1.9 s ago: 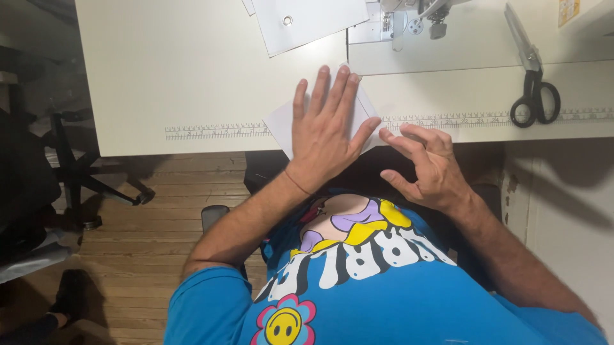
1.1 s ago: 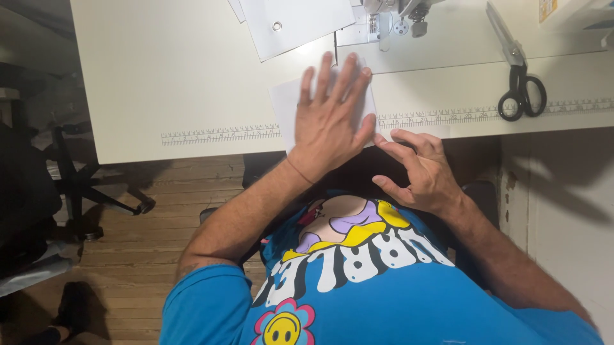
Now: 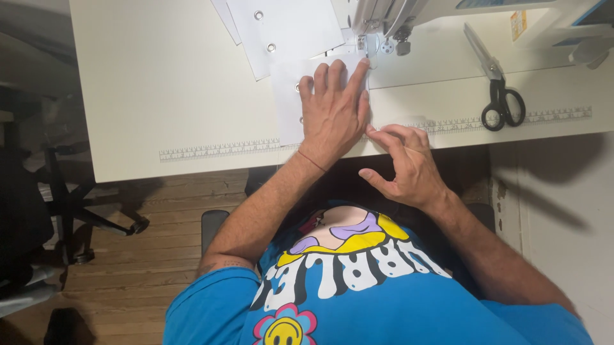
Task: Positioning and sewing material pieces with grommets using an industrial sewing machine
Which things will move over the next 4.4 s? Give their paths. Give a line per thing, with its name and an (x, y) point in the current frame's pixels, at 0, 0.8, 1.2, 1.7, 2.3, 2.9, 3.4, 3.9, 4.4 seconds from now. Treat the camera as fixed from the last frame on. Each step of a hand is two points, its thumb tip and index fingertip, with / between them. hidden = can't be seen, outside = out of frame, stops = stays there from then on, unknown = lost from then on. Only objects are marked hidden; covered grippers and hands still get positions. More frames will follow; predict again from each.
left hand: (364, 95)/(363, 63) (363, 86)/(362, 55) (364, 93)/(364, 69) (340, 49)/(341, 47) (345, 45)/(346, 59) (337, 27)/(337, 38) (362, 102)/(367, 82) (364, 112)/(370, 87) (364, 109)/(371, 84)
right hand: (361, 172)/(371, 133) (357, 166)/(369, 124) (358, 166)/(369, 128) (355, 166)/(367, 123) (356, 167)/(367, 126) (356, 167)/(368, 125) (357, 167)/(368, 128) (354, 169)/(368, 128) (418, 130)/(450, 88)

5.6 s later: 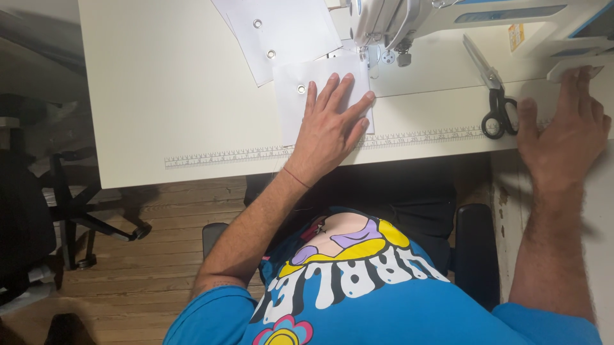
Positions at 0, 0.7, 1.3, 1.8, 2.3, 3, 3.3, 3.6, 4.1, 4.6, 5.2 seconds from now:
small white fabric square with two grommets: (324, 99) (324, 105) (321, 105) (319, 105) (318, 104) (320, 103) (321, 105) (321, 105) (312, 107) (312, 111) (311, 128)
stack of white fabric panels with grommets: (285, 31) (285, 31) (285, 31) (285, 31) (285, 31) (285, 31) (285, 31) (282, 33) (255, 33) (232, 32) (188, 40)
left hand: (365, 121)/(372, 95) (365, 128)/(372, 102) (362, 127)/(367, 98) (361, 128)/(366, 99) (360, 127)/(365, 100) (355, 55)/(348, 56) (332, 72)/(329, 71) (304, 61)/(306, 51) (320, 57)/(334, 30) (288, 40)/(295, 18) (247, 64)/(228, 53)
right hand: (527, 100)/(570, 70) (480, 104)/(512, 78) (362, 87)/(365, 67) (362, 90)/(365, 70) (358, 88)/(363, 61) (361, 90)/(364, 69) (369, 63)/(369, 56) (353, 80)/(361, 67) (352, 85)/(352, 71) (352, 88)/(350, 73) (366, 81)/(367, 69)

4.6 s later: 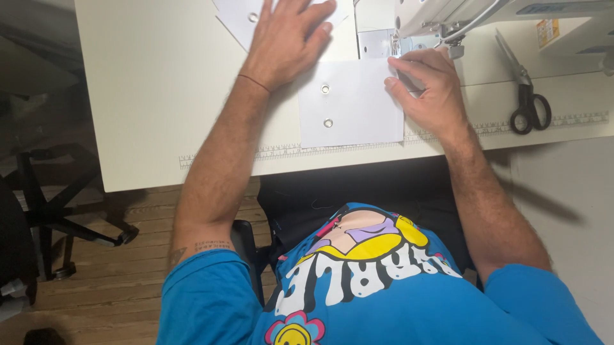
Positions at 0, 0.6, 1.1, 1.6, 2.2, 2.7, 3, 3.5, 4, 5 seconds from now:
small white fabric square with two grommets: (351, 103) (349, 121) stops
stack of white fabric panels with grommets: (280, 11) (219, 21) (149, 68) stops
white sewing thread: hidden hidden hidden hidden (410, 50) (398, 66) (396, 71) (397, 82) (402, 52) (300, 206)
left hand: (329, 25)/(333, 1) (276, 51)/(255, 37) (287, 63)/(276, 53) (390, 61)/(379, 70) (415, 50)/(390, 51) (398, 65)/(382, 78) (408, 88)/(393, 94) (400, 109)/(389, 115) (403, 37)/(401, 54) (300, 214)/(300, 212)
right hand: (389, 79)/(389, 62) (407, 71)/(409, 59) (413, 58)/(413, 65) (417, 60)/(415, 53) (420, 66)/(418, 63) (401, 48)/(399, 48) (397, 54)/(393, 57) (394, 44)/(397, 48) (394, 65)/(393, 77) (300, 240)/(293, 209)

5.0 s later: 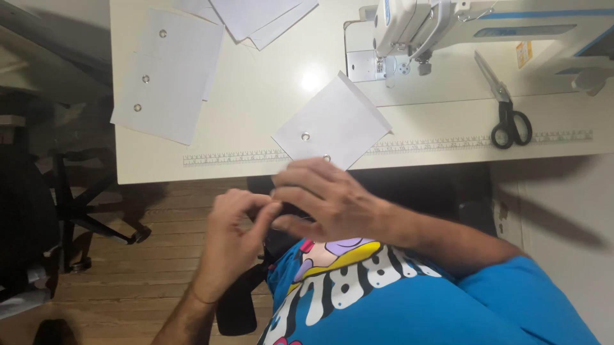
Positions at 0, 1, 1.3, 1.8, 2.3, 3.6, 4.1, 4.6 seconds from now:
black-handled scissors: (506, 104) (506, 104) (506, 104) (507, 101) (450, 199) hidden (560, 110) hidden
white sewing thread: (275, 198) (405, 148) (383, 156) (352, 183) (343, 190) (354, 164) (369, 76) (368, 54)
left hand: (278, 207)/(278, 205) (383, 153)/(398, 155) (375, 166)/(378, 161) (339, 192)/(339, 192) (336, 209)/(334, 204) (349, 178)/(350, 176) (367, 78)/(365, 79) (361, 55)/(356, 58)
right hand: (271, 226)/(268, 199) (416, 114)/(413, 115) (396, 154)/(393, 152) (507, 127)/(526, 125) (460, 233)/(443, 223) unknown

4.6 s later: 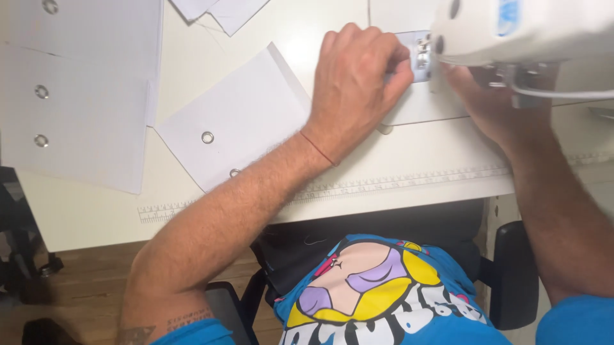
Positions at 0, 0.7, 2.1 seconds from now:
white sewing thread: (414, 61) (425, 59) (432, 60)
left hand: (402, 62)/(394, 67) (415, 57)/(403, 64) (423, 62)/(413, 62)
right hand: (443, 63)/(465, 39) (448, 63)/(458, 58) (444, 61)/(454, 68)

